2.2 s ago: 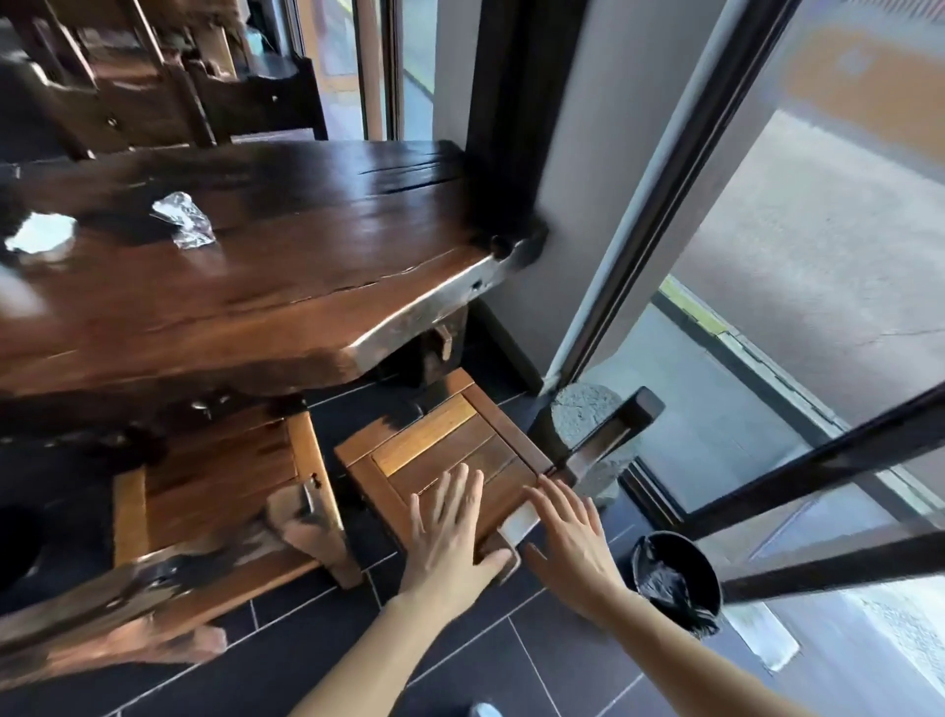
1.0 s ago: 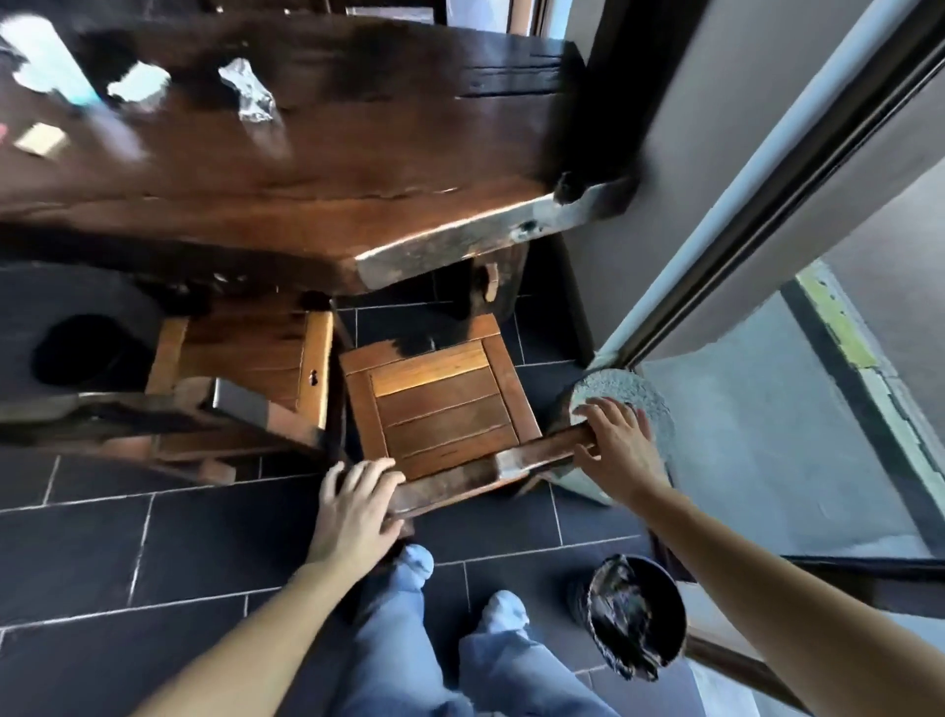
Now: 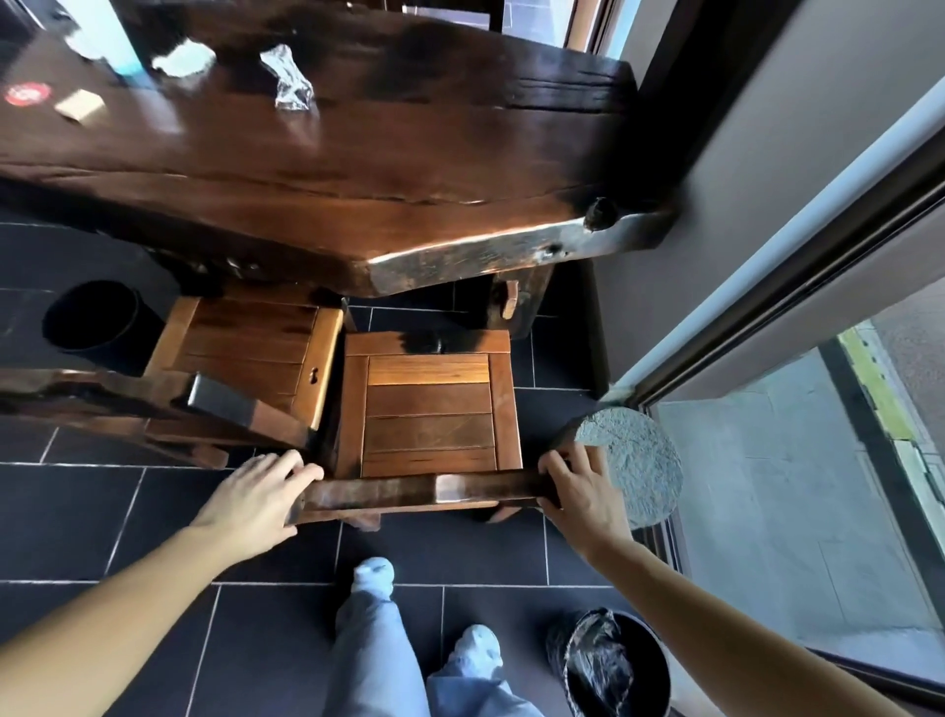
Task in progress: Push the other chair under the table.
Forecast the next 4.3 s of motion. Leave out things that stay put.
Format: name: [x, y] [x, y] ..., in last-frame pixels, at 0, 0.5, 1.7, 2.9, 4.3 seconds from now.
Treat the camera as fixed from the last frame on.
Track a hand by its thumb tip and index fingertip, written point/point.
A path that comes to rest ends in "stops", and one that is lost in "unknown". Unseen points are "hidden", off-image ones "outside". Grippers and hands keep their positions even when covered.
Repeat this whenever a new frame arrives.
wooden chair with a light seat slat: [430, 436] [424, 384] [416, 352] [422, 359] [432, 360]
left hand: [283, 555]/[307, 490] [291, 463]/[317, 410] [297, 361]/[315, 325] [313, 347]/[309, 322] outside/[2, 345]
right hand: [541, 503]/[546, 471] [530, 422]/[535, 396] [519, 365]/[519, 332] [432, 325]/[428, 306] [170, 405]/[175, 367]

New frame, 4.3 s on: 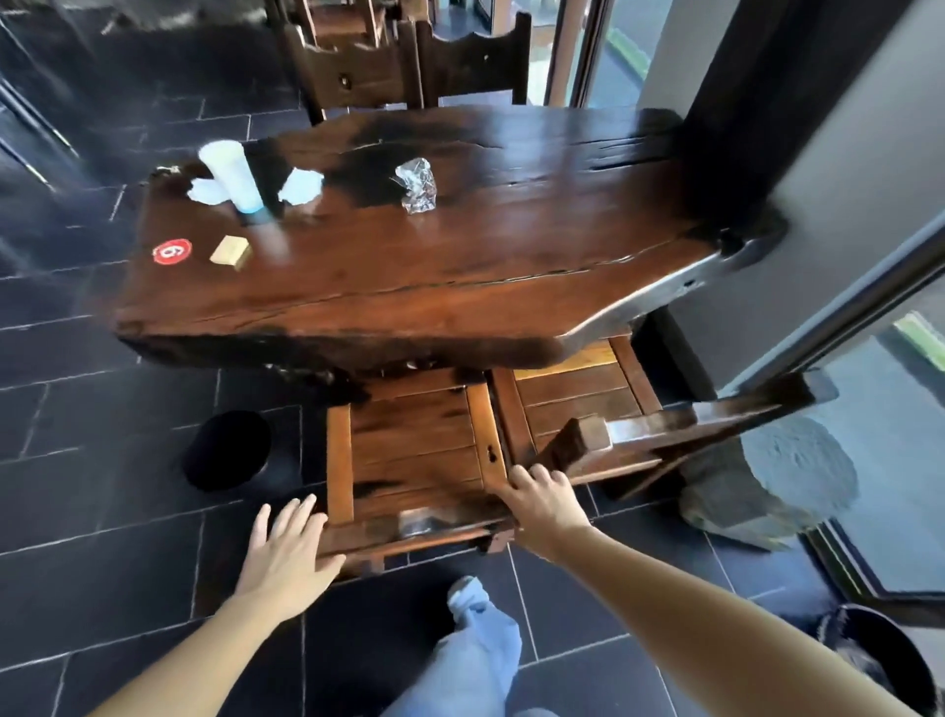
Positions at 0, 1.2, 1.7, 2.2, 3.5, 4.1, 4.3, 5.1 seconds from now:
wooden chair with a light seat slat: [591, 409] [591, 409] [591, 409] [591, 409] [590, 412] [590, 409] [571, 418] [571, 418]
wooden chair with a dark-stained seat: [416, 466] [402, 479] [401, 457] [410, 448] [420, 442] [424, 444] [386, 454] [386, 454]
left hand: [344, 545]/[326, 505] [243, 610]/[276, 550] [257, 562]/[280, 509] [291, 547]/[309, 507] [478, 479]/[472, 437] [490, 483]/[472, 440] [493, 463]/[467, 414] outside
right hand: [521, 521]/[500, 483] [531, 535]/[497, 486] [532, 494]/[494, 447] [554, 472]/[518, 419] [592, 465]/[544, 419] [593, 462]/[543, 425] [548, 473]/[523, 417] [26, 483]/[18, 414]

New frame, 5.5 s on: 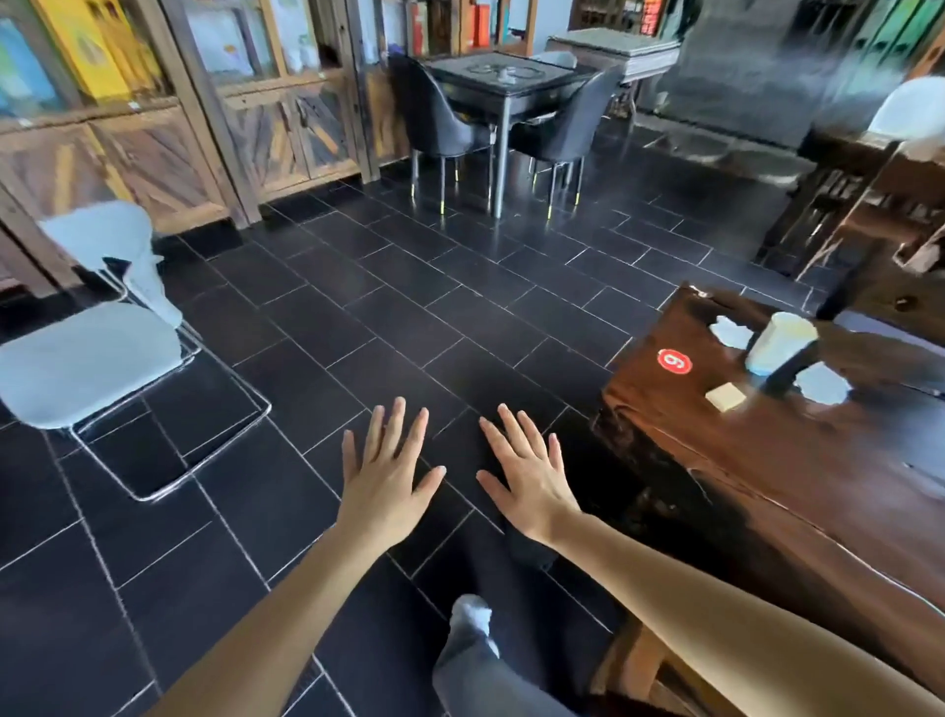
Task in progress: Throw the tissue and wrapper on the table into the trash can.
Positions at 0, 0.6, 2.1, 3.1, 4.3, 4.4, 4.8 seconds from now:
crumpled white tissue: [731, 333] [731, 333] [731, 333] [694, 339] [560, 445] [558, 458] [555, 482]
small yellow packet: [725, 396] [725, 396] [725, 396] [694, 382] [560, 449] [557, 459] [546, 484]
left hand: [440, 460]/[421, 402] [466, 299]/[457, 259] [704, 317]/[733, 311] [702, 339]/[703, 338] [567, 452]/[559, 450] [565, 464]/[561, 470] [555, 486]/[550, 487]
right hand: [482, 468]/[486, 413] [481, 311]/[497, 278] [697, 361]/[730, 375] [679, 376]/[703, 388] [563, 446]/[565, 450] [558, 457]/[561, 461] [550, 479]/[544, 490]

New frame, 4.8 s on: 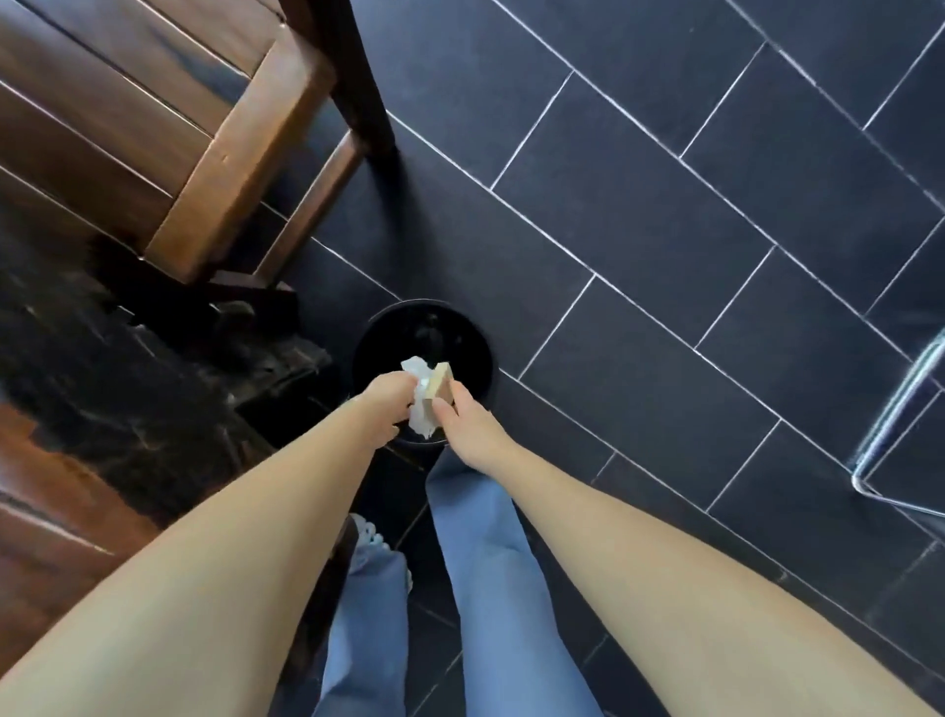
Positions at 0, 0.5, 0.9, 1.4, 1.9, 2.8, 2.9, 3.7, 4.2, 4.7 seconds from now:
crumpled white tissue: outside outside outside outside outside outside outside outside [279, 523] [424, 378]
clear plastic wrapper: outside outside outside outside outside outside outside outside [365, 498] [462, 407]
left hand: [422, 383]/[429, 387] [443, 351]/[414, 323] outside unknown
right hand: [433, 395]/[439, 379] [440, 403]/[460, 365] [82, 562]/[120, 416] unknown

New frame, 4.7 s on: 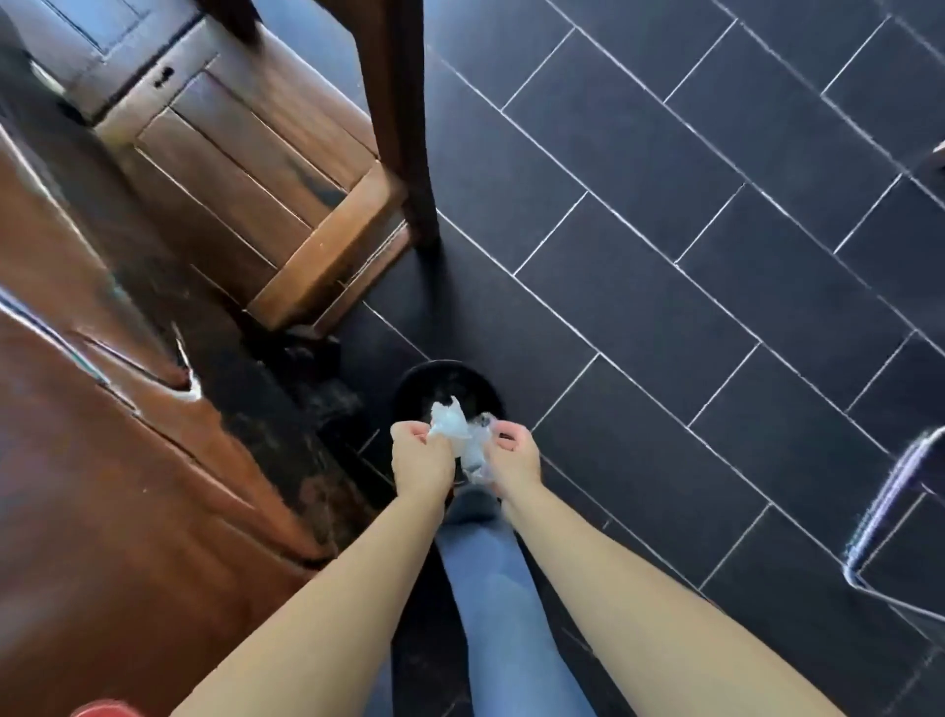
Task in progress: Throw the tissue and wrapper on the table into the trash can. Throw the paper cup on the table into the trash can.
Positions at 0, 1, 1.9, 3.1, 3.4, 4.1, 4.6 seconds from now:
white paper cup: outside outside outside outside [31, 643] [469, 486] [459, 446]
left hand: [436, 443]/[432, 436] [463, 421]/[435, 375] outside outside outside [416, 542]/[423, 490] [446, 457]/[440, 453]
right hand: [484, 435]/[488, 429] [475, 422]/[479, 389] outside outside [201, 567]/[197, 530] [557, 499]/[557, 480] [506, 456]/[496, 446]

